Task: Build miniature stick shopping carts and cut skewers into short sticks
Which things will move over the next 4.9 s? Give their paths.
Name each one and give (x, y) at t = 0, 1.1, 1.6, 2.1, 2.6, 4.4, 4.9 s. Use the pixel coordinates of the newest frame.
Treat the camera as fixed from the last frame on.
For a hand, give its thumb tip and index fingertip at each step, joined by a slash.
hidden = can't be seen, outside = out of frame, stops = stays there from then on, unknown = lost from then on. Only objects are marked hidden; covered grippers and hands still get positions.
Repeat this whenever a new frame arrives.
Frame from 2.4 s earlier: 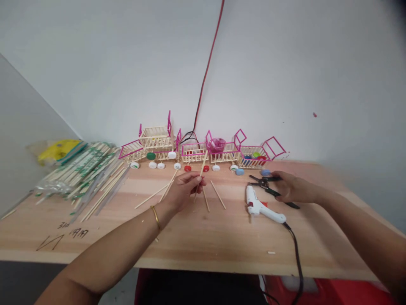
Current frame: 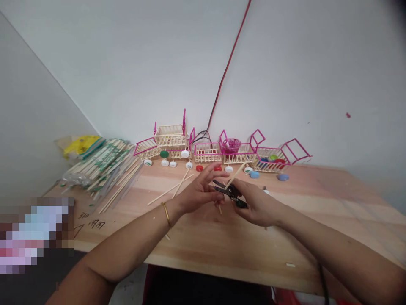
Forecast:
dark green-handled shears: (232, 192) (232, 205) (232, 206) (232, 207) (233, 208) (303, 211) (299, 202)
wooden skewer piece: (231, 181) (227, 196) (227, 198) (224, 201) (226, 199) (223, 181) (217, 182)
left hand: (224, 198)/(222, 167) (223, 213)/(236, 190) (221, 213)/(238, 190) (223, 216)/(240, 193) (221, 218)/(238, 193) (218, 187)/(219, 189) (214, 185)/(218, 187)
right hand: (239, 206)/(229, 196) (241, 218)/(221, 206) (237, 221)/(227, 221) (233, 220)/(221, 210) (234, 220)/(222, 210) (289, 191)/(286, 184) (225, 185)/(217, 180)

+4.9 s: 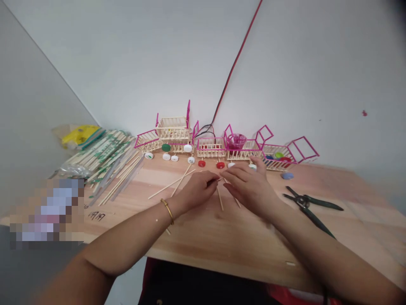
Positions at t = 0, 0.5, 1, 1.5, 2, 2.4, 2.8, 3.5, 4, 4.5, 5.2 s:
wooden skewer piece: (220, 179) (218, 178) (218, 179) (193, 157) (192, 160) (191, 161) (198, 177) (208, 185) (211, 182) (227, 160) hidden
long wooden skewer: (182, 179) (182, 179) (182, 179) (177, 186) (173, 194) (182, 184) (215, 186) (216, 196) (218, 196) (232, 176) (224, 184)
short wooden stick: hidden hidden hidden hidden (220, 198) (220, 198) (220, 198) (220, 198) (220, 198) (221, 193) (213, 183)
left hand: (217, 182)/(221, 184) (217, 182)/(215, 185) (215, 182)/(213, 187) (198, 159)/(199, 162) (186, 170)/(184, 176) (194, 165)/(194, 168) (209, 168)/(207, 167) (211, 167)/(215, 170) (211, 164)/(216, 169) (213, 197)/(209, 199) (219, 184)/(218, 186)
right hand: (229, 182)/(221, 177) (223, 180)/(220, 180) (221, 180)/(223, 184) (225, 179)/(219, 178) (222, 181)/(215, 180) (231, 172)/(226, 170) (226, 177)/(223, 175) (213, 196)/(217, 195) (213, 193)/(214, 199) (228, 176)/(230, 183) (224, 179)/(225, 191)

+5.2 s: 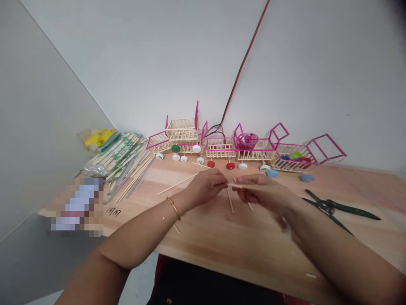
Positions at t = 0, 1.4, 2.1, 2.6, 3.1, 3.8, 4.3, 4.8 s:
dark green-handled shears: (327, 208) (327, 208) (327, 208) (327, 208) (301, 201) (255, 191) (249, 191) (250, 188)
long wooden skewer: (233, 186) (235, 182) (242, 179) (233, 179) (236, 176) (245, 178) (247, 181) (249, 177)
short wooden stick: (222, 184) (227, 185) (234, 188) (222, 200) hidden hidden hidden hidden
left hand: (228, 185)/(228, 187) (227, 195)/(228, 199) (237, 191)/(240, 194) (238, 188)/(234, 194) (234, 187)/(233, 194) (233, 188)/(235, 191) (230, 189)/(239, 187) (238, 187)/(239, 187)
right hand: (234, 180)/(235, 193) (231, 185)/(232, 190) (234, 185)/(235, 190) (336, 223)/(337, 205) unknown

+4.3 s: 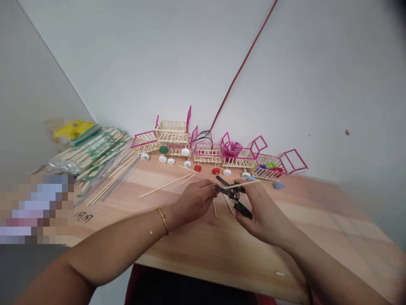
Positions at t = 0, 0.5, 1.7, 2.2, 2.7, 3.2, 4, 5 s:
dark green-handled shears: (235, 195) (235, 193) (234, 194) (235, 198) (232, 198) (217, 224) stops
long wooden skewer: (232, 186) (234, 182) (232, 185) (234, 186) (215, 168) (215, 171) (215, 190) (190, 169)
short wooden stick: hidden hidden hidden hidden (204, 173) (202, 176) hidden (187, 166)
left hand: (216, 193)/(224, 192) (224, 192)/(224, 191) (223, 193)/(218, 199) (224, 194)/(219, 203) (211, 176)/(208, 188) (209, 176)/(205, 187) (212, 193)/(213, 194) (194, 160)/(195, 160)
right hand: (239, 209)/(232, 186) (237, 205)/(232, 192) (236, 208)/(231, 196) (238, 211)/(232, 197) (233, 213)/(227, 199) (218, 239)/(215, 212) (219, 190)/(217, 191) (220, 189)/(212, 184)

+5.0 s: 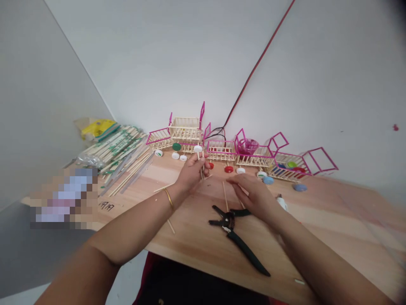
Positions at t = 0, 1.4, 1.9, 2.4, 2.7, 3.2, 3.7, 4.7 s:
dark green-handled shears: (229, 222) (270, 184) (256, 191) (253, 191) (273, 185) (248, 197) (244, 198) (241, 196)
long wooden skewer: (202, 166) (220, 175) (220, 175) (223, 179) (228, 187) (230, 197) stops
short wooden stick: (199, 163) (218, 175) hidden hidden hidden hidden hidden hidden
left hand: (206, 157)/(208, 157) (224, 178)/(227, 183) (226, 178)/(228, 182) (228, 182)/(227, 189) (236, 190)/(235, 196) (241, 201)/(238, 207) (239, 200)/(234, 208) (237, 200)/(232, 209)
right hand: (234, 187)/(225, 181) (268, 191)/(263, 172) (248, 197)/(245, 182) (247, 198)/(243, 188) (254, 189)/(255, 189) (247, 205)/(245, 193) (246, 208)/(242, 193) (241, 205)/(240, 193)

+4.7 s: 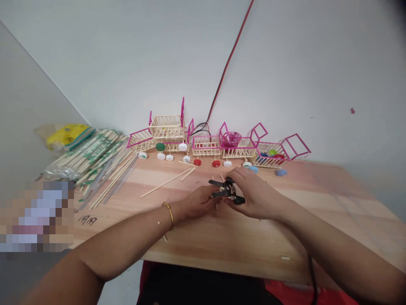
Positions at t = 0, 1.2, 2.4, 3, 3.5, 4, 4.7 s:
dark green-handled shears: (228, 190) (230, 185) (238, 182) (241, 181) (240, 181) (237, 182) (228, 181)
long wooden skewer: (218, 192) (214, 183) (210, 178) (212, 175) (213, 179) (214, 182) (212, 183)
left hand: (224, 195)/(221, 203) (220, 183)/(223, 189) (219, 182)/(211, 187) (218, 179)/(220, 184) (219, 186)/(210, 191) (219, 187)/(210, 194) (218, 190)/(225, 185)
right hand: (229, 198)/(228, 186) (228, 193)/(231, 189) (232, 188)/(236, 186) (233, 188)/(235, 183) (234, 190)/(236, 184) (233, 191)/(233, 185) (232, 190)/(231, 180)

